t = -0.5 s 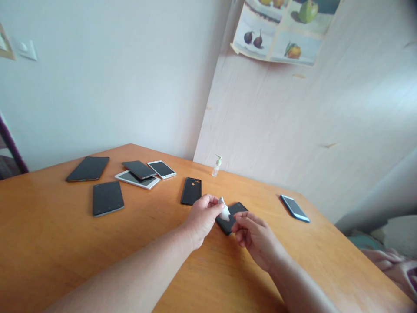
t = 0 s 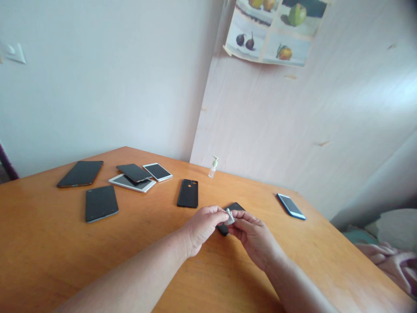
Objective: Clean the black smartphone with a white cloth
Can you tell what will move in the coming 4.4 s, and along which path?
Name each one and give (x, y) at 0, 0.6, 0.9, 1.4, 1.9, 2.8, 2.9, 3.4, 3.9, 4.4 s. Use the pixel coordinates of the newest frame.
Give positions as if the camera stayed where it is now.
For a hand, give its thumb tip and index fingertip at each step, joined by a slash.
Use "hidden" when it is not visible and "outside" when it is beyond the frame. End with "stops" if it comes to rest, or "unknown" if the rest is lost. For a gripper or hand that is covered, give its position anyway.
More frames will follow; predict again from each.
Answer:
black smartphone: (230, 218) (231, 216) (233, 216) (236, 213) (235, 216) (239, 215) (240, 215) (241, 214) (240, 215) (245, 214)
small white cloth: (229, 217) (242, 210) (237, 216) (236, 209) (237, 206) (242, 205) (246, 206) (244, 210) (233, 216) (222, 222)
left hand: (229, 217)/(229, 221) (228, 229)/(219, 208) (222, 233)/(218, 207) (222, 231)/(217, 206) (221, 233)/(217, 204) (219, 230)/(214, 200) (219, 231)/(215, 201) (219, 231)/(215, 204) (218, 231)/(216, 206) (219, 232)/(217, 207)
right hand: (234, 219)/(232, 216) (243, 210)/(242, 210) (243, 219)/(236, 218) (234, 220)/(229, 214) (233, 218)/(227, 211) (235, 214)/(231, 206) (236, 214)/(235, 207) (235, 224)/(235, 217) (240, 222)/(234, 224) (228, 226)/(224, 228)

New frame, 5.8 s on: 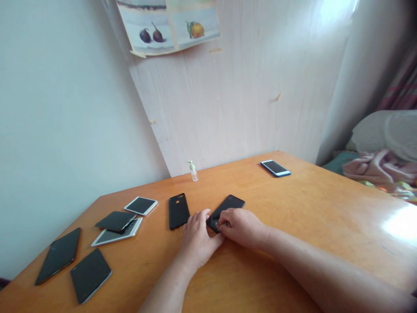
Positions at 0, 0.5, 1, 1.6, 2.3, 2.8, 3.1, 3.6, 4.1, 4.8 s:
black smartphone: (227, 210) (226, 209) (225, 210) (221, 218) (227, 212) (228, 209) (226, 213) (224, 216) (229, 208) (221, 219)
small white cloth: (218, 225) (217, 225) (217, 220) (222, 210) (220, 209) (218, 208) (216, 207) (220, 203) (223, 201) (227, 198)
left hand: (219, 234)/(210, 212) (218, 234)/(209, 211) (219, 235)/(211, 210) (221, 235)/(206, 203) (220, 235)/(203, 200) (220, 234)/(203, 201) stops
right hand: (225, 224)/(224, 226) (223, 224)/(223, 226) (223, 220)/(224, 222) (225, 212)/(226, 215) (217, 218)/(214, 220) (211, 229)/(207, 229) (217, 225)/(211, 220) (220, 219)/(217, 213) (215, 228)/(210, 222) (222, 211)/(220, 209)

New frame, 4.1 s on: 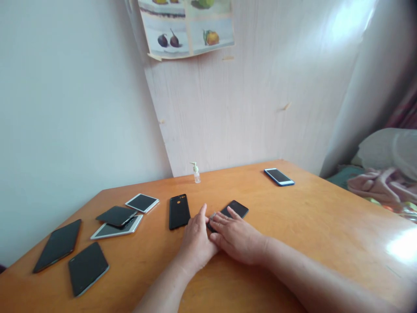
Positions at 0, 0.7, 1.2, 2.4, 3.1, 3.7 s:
black smartphone: (231, 213) (222, 224) (223, 221) (228, 215) stops
small white cloth: (224, 205) (229, 202) (232, 201) (218, 224) (244, 205) (223, 223)
right hand: (216, 232)/(210, 225) (223, 215)/(221, 213) (226, 216)/(224, 212) (221, 242)/(217, 233) (234, 222)/(237, 221) (223, 239)/(225, 240)

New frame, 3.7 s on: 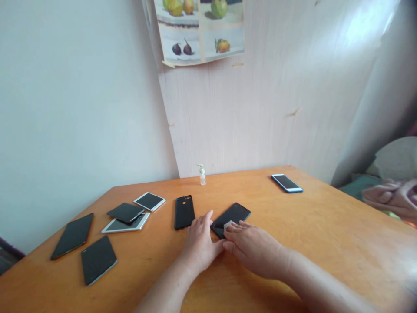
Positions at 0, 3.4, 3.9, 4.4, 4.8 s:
small white cloth: (228, 226) (243, 216) stops
right hand: (228, 242)/(229, 243) (235, 230)/(238, 231) (236, 230)/(238, 232) unknown

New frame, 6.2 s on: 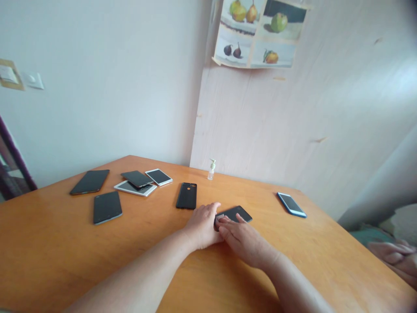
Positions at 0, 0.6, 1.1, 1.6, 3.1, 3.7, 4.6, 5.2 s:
black smartphone: (233, 217) (227, 221) (229, 221) (226, 220) (232, 217) (237, 214) (232, 213) (242, 210)
small white cloth: (221, 217) (238, 208) (243, 207) (229, 209) (253, 212) hidden hidden hidden
left hand: (222, 233)/(220, 206) (224, 236)/(219, 197) (223, 236)/(219, 199) (223, 236)/(219, 205) (222, 228)/(221, 215) (226, 216)/(223, 224) stops
right hand: (227, 227)/(219, 228) (234, 216)/(228, 212) (238, 216)/(234, 211) (227, 221)/(222, 216) (254, 214)/(250, 214) (256, 201)/(253, 205) (242, 206)/(236, 209) (229, 214)/(221, 216)

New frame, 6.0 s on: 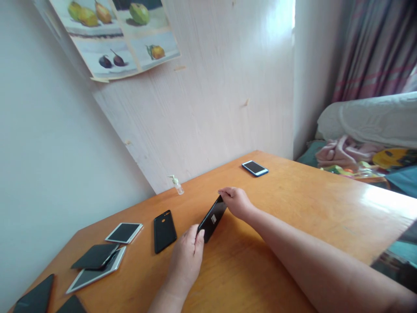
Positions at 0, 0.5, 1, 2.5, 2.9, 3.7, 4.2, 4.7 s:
small white cloth: hidden hidden (221, 198) hidden hidden hidden (196, 233) hidden
left hand: (203, 232)/(203, 236) (198, 228)/(200, 234) (193, 227)/(192, 231) (203, 233)/(204, 236) (205, 233)/(207, 238) (206, 234)/(208, 238) (205, 235)/(211, 237) (206, 235)/(209, 240)
right hand: (222, 192)/(219, 197) (227, 207)/(227, 213) (221, 198)/(221, 203) (218, 200)/(215, 200) (218, 197)/(218, 201) (208, 214)/(209, 216) (202, 229)/(203, 231) (208, 218)/(208, 221)

